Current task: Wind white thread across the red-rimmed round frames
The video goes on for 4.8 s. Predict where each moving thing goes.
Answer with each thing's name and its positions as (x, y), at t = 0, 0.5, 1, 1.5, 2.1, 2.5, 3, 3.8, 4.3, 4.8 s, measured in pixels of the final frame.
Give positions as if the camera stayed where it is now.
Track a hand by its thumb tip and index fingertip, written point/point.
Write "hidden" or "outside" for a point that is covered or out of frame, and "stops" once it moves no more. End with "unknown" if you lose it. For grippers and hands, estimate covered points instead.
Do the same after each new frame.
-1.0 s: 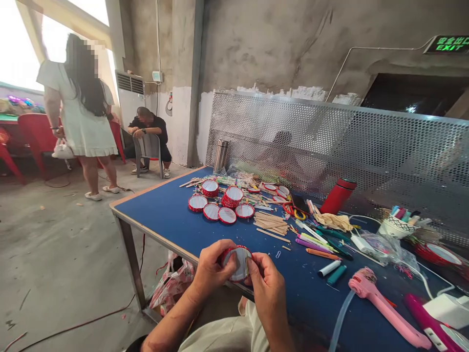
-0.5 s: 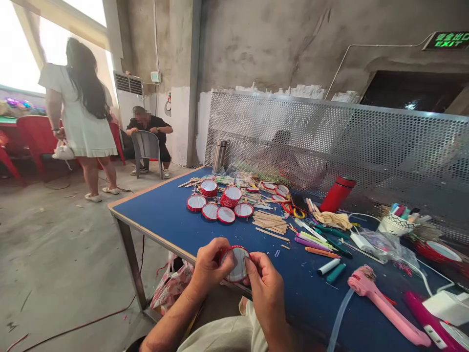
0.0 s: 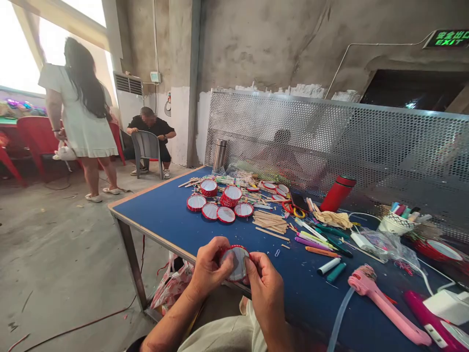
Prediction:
left hand: (230, 254)/(229, 253) (229, 249)/(229, 253) (227, 249)/(228, 253) (236, 249)/(240, 250) (232, 250)/(233, 252) (231, 251)/(235, 252) (230, 252)/(235, 252) (233, 235)/(232, 246) (234, 235)/(232, 246) (230, 237)/(233, 243)

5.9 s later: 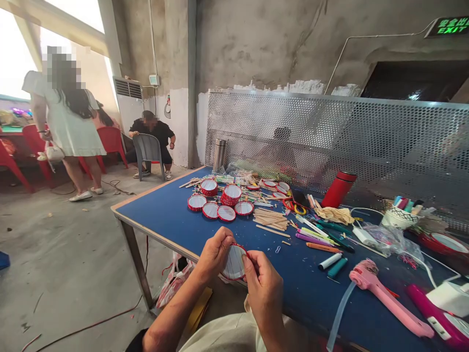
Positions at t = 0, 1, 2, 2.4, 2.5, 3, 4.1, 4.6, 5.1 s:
red-rimmed round frame with white thread: (234, 262) (244, 241) (244, 242) (244, 243) (245, 243) (239, 243) (234, 246) (235, 247) (231, 250)
left hand: (232, 234)/(232, 245) (240, 260)/(235, 222) (234, 261)/(238, 222) (232, 260)/(238, 222) (232, 261)/(238, 223) (231, 239)/(234, 222) (232, 238)/(233, 235) (228, 236)/(233, 234) (233, 243)/(234, 241)
right hand: (247, 257)/(243, 260) (255, 240)/(255, 246) (254, 241)/(255, 249) (255, 241)/(255, 249) (256, 242)/(255, 250) (246, 251)/(244, 254) (243, 254)/(239, 255) (245, 253)/(241, 255) (244, 250)/(241, 251)

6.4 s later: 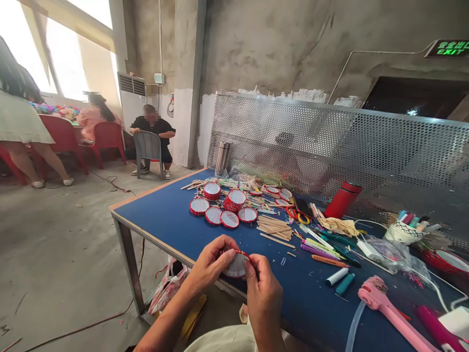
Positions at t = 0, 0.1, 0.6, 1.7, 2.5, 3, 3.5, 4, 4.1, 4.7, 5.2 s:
red-rimmed round frame with white thread: (235, 263) (236, 263) (235, 264) (237, 262) (237, 259) (243, 255) (266, 249) (262, 249) (263, 249) (260, 251) (260, 252)
left hand: (238, 250)/(237, 254) (238, 249)/(236, 254) (240, 250)/(234, 250) (238, 248)/(235, 247) (236, 244)/(232, 245) (238, 240)/(239, 233) (248, 244)/(245, 239) (255, 268)/(251, 232) (257, 269)/(251, 232) (254, 270)/(250, 233) (249, 272)/(249, 236)
right hand: (248, 260)/(245, 263) (249, 260)/(246, 263) (250, 260)/(246, 263) (250, 259)/(246, 263) (250, 258)/(245, 263) (254, 254)/(250, 260) (274, 251)/(274, 256) (271, 253)/(272, 259) (271, 253)/(271, 259) (268, 256)/(268, 262) (267, 256)/(267, 264)

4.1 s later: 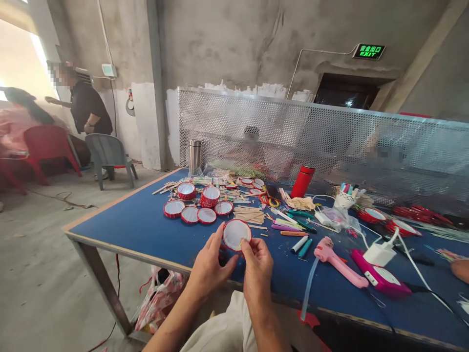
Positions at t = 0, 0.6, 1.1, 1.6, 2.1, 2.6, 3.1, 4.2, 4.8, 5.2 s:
red-rimmed round frame with white thread: (237, 236) (235, 238) (235, 239) (232, 240) (224, 248) (225, 250) (224, 251) (221, 256) stops
left hand: (234, 255)/(226, 223) (231, 256)/(225, 225) (227, 259)/(225, 227) (229, 250)/(222, 221) (224, 250)/(226, 232) (222, 249)/(227, 237) (220, 249)/(226, 236) (222, 239)/(224, 237) (224, 237)/(220, 238) (222, 237)/(219, 237)
right hand: (243, 238)/(245, 243) (241, 240)/(243, 246) (240, 241)/(242, 247) (238, 245)/(239, 251) (229, 255)/(228, 258) (231, 256)/(229, 258) (231, 256)/(228, 260) (232, 245)/(227, 245) stops

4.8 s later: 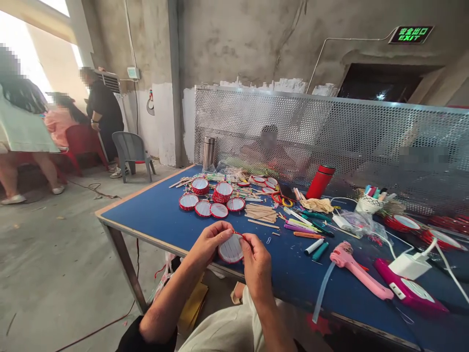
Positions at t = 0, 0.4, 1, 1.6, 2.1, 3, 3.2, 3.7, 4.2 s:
red-rimmed round frame with white thread: (231, 247) (231, 249) (234, 232) (236, 240) (231, 248) (232, 255) (231, 253) (234, 233) (243, 242)
left hand: (235, 231)/(231, 232) (234, 230)/(230, 231) (234, 227)/(233, 231) (238, 231)/(242, 232) (240, 239)/(244, 248) (242, 246)/(247, 250) (241, 247)/(245, 251) (232, 228)/(232, 231) (230, 230)/(232, 230)
right hand: (242, 239)/(238, 240) (243, 239)/(238, 241) (240, 234)/(238, 241) (252, 239)/(247, 230) (241, 254)/(235, 236) (245, 259)/(239, 250) (244, 257)/(239, 252) (250, 239)/(248, 236) (254, 243)/(252, 240)

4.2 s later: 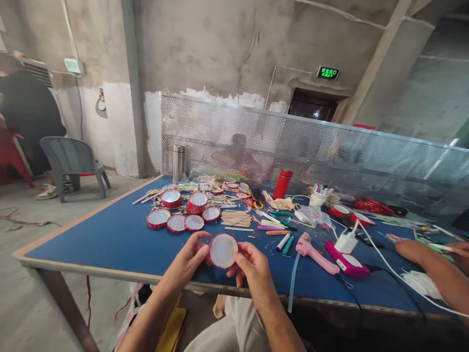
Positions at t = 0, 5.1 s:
red-rimmed round frame with white thread: (224, 251) (210, 219)
right hand: (234, 251)/(232, 248) (230, 186)/(230, 184)

